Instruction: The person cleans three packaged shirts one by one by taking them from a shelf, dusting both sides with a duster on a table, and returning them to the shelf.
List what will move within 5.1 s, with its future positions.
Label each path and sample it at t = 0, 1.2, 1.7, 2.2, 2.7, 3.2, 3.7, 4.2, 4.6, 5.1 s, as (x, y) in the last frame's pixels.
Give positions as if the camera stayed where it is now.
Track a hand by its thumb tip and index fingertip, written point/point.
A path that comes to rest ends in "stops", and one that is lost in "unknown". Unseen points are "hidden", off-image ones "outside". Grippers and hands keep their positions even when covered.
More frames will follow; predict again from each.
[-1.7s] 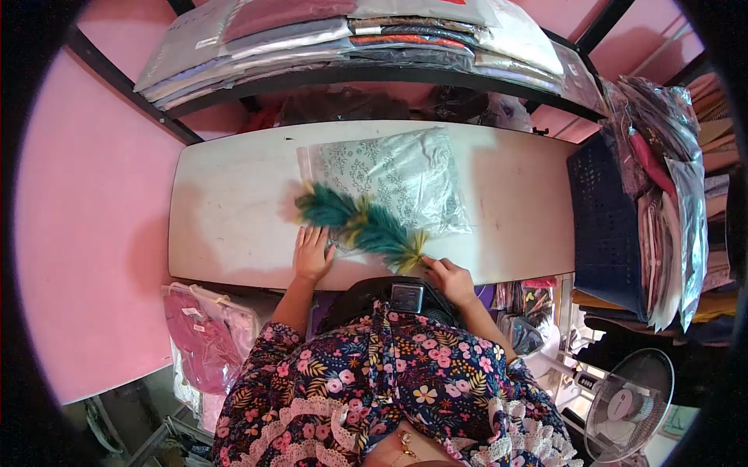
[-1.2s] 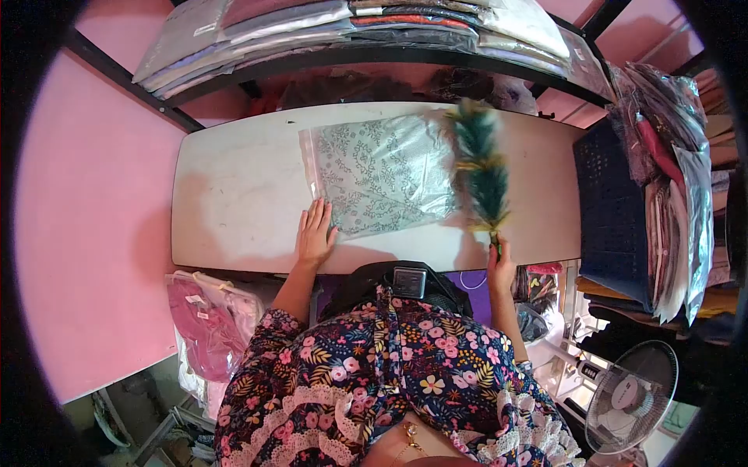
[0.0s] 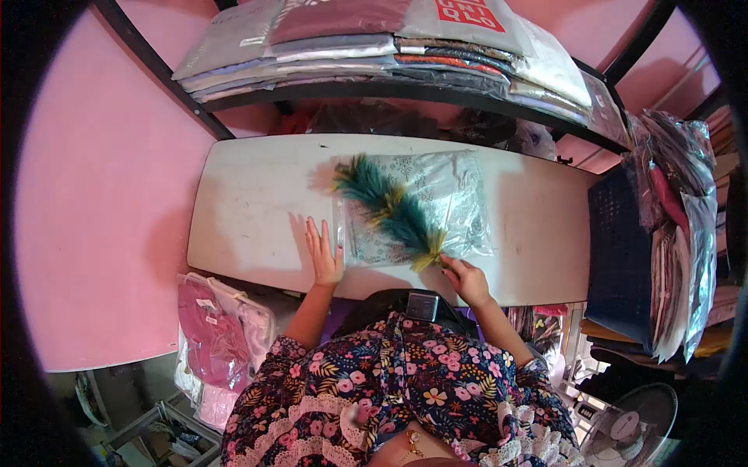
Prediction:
green and yellow feather duster: (399, 217) (460, 177) (452, 187) (469, 183) (500, 191) (460, 202) (401, 226) (418, 224) (394, 253) (463, 222)
left hand: (337, 244)/(320, 219) (367, 257)/(362, 228) (365, 256)/(361, 227) (366, 256)/(361, 228) (366, 256)/(361, 228) (367, 255)/(361, 228) (366, 256)/(362, 229) (352, 247)/(336, 220) (369, 245)/(354, 216) (372, 254)/(366, 223)
right hand: (445, 270)/(443, 257) (480, 226)/(483, 215) (481, 239)/(484, 227) (493, 237)/(497, 226) (511, 243)/(518, 231) (481, 261)/(487, 251) (446, 272)/(453, 267) (457, 276)/(463, 269) (444, 290)/(448, 278) (485, 279)/(492, 273)

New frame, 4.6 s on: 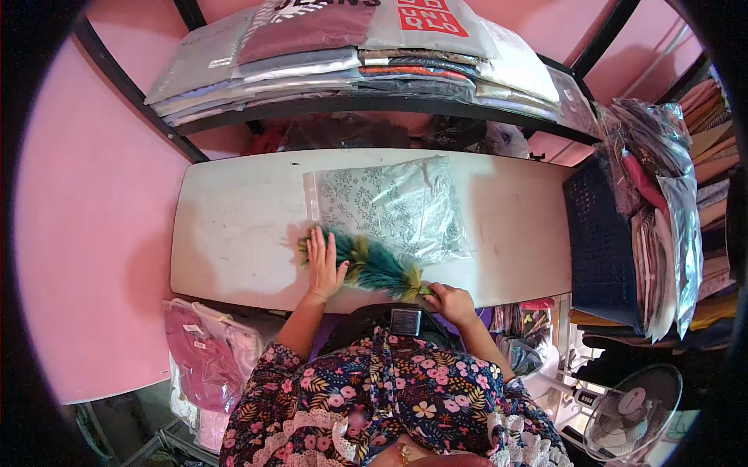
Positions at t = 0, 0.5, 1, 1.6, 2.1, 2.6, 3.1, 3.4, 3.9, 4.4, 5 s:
green and yellow feather duster: (373, 265) (440, 228) (369, 219) (395, 188) (382, 247) (396, 249) (469, 214) (410, 231) (451, 209) (451, 217) (430, 218)
left hand: (347, 260)/(330, 232) (351, 268)/(343, 238) stops
right hand: (426, 297)/(429, 286) (466, 283)/(473, 276) (417, 265)/(415, 249) (434, 239)/(434, 225) (432, 296)/(429, 281) (446, 301)/(444, 286) (481, 279)/(486, 266) (449, 290)/(449, 275) (468, 272)/(471, 258) stops

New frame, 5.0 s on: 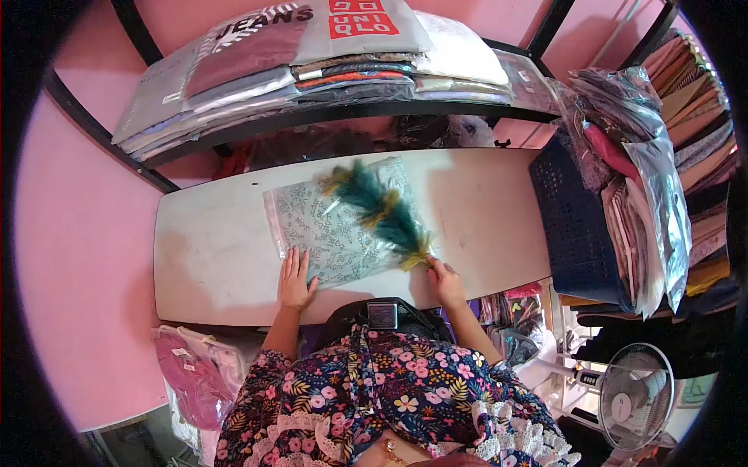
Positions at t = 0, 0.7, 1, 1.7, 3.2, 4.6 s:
green and yellow feather duster: (388, 219) (367, 243) (436, 201) (405, 224) (399, 197) (310, 233)
left hand: (316, 278)/(305, 250) (312, 279)/(301, 252) (321, 281)/(307, 255) (328, 281)/(311, 257) (307, 285)/(294, 263) (288, 284)/(272, 260)
right hand: (429, 270)/(429, 256) (427, 276)/(421, 264) (463, 250)/(465, 236) (450, 272)/(447, 257) (444, 252)/(441, 238) (364, 283)/(360, 270)

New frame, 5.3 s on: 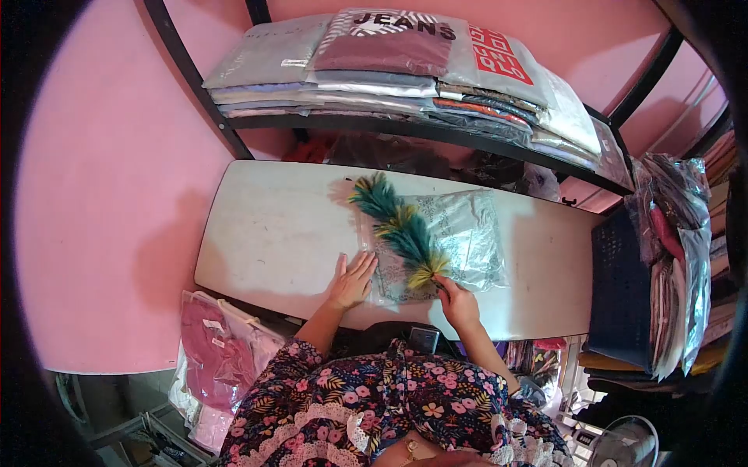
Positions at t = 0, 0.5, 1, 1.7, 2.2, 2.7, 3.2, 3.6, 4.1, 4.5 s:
green and yellow feather duster: (407, 236) (426, 227) (443, 232) (529, 255) (539, 259) stops
packaged green patterned shirt: (432, 246) (432, 246) (432, 246) (432, 246) (432, 246) (432, 246) (432, 245) (432, 241) (424, 218) (427, 249)
right hand: (440, 292)/(438, 277) (452, 283)/(451, 269) (460, 291)/(462, 277) (518, 304)/(528, 290) (474, 297)/(481, 278) (477, 301)/(481, 281) (431, 303)/(435, 277) (435, 290)/(440, 266) (462, 255)/(464, 235) (478, 251)/(483, 243)

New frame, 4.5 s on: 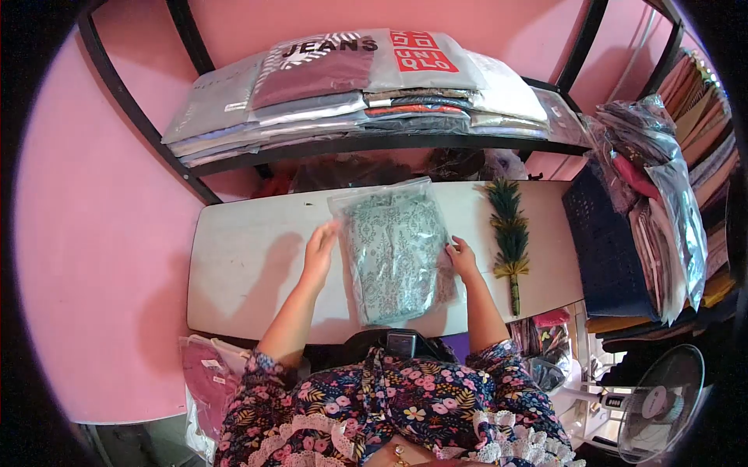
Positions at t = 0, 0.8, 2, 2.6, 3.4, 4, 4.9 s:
packaged green patterned shirt: (394, 255) (394, 253) (395, 252) (396, 252) (401, 240) (433, 93) (403, 67)
left hand: (334, 234)/(337, 225) (331, 303)/(334, 298) (353, 273)/(337, 260) (361, 252)/(348, 230) (371, 256)/(363, 231) (390, 80)/(383, 44) (377, 32)/(372, 17)
right hand: (446, 246)/(450, 237) (446, 252)/(451, 243) (442, 241)/(449, 236) (433, 240)/(442, 227) (443, 237)/(444, 223) (504, 79)/(504, 62) (446, 37)/(444, 39)

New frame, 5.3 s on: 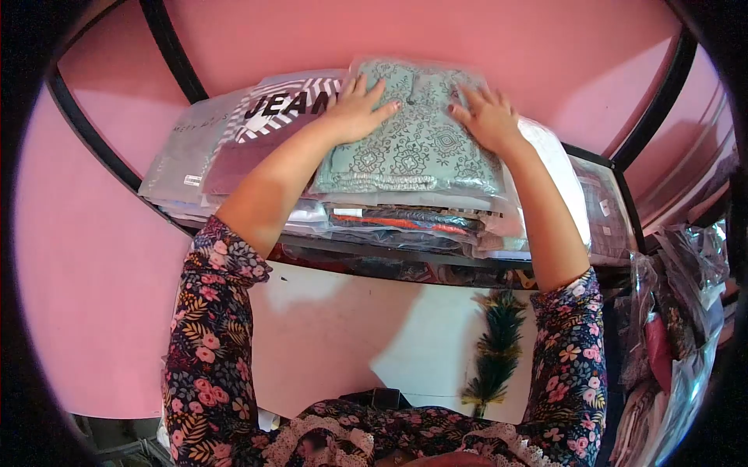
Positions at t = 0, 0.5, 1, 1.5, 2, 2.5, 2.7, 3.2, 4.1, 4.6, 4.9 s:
packaged magenta shirt: (190, 411) (190, 411) (190, 411) (190, 411) (190, 411) (190, 411) (190, 411) (191, 412) (192, 400) (191, 408) (157, 384)
left hand: (396, 104)/(378, 71) (388, 177)/(392, 117) (360, 195)/(393, 151) (334, 325)/(331, 297) (313, 357)/(298, 338) (296, 386)/(293, 372) (241, 416)/(235, 406) (186, 402)/(183, 395) (199, 376)/(189, 368) (163, 382)/(163, 385) (108, 380)/(116, 387)
right hand: (454, 104)/(466, 75) (469, 121)/(477, 94) (469, 204)/(455, 165) (472, 286)/(485, 263) (413, 343)/(412, 324) (408, 367)/(410, 348) (403, 378)/(407, 359) (370, 396)/(373, 379) (462, 412)/(470, 402) (496, 400)/(511, 391) (470, 403)/(491, 394)

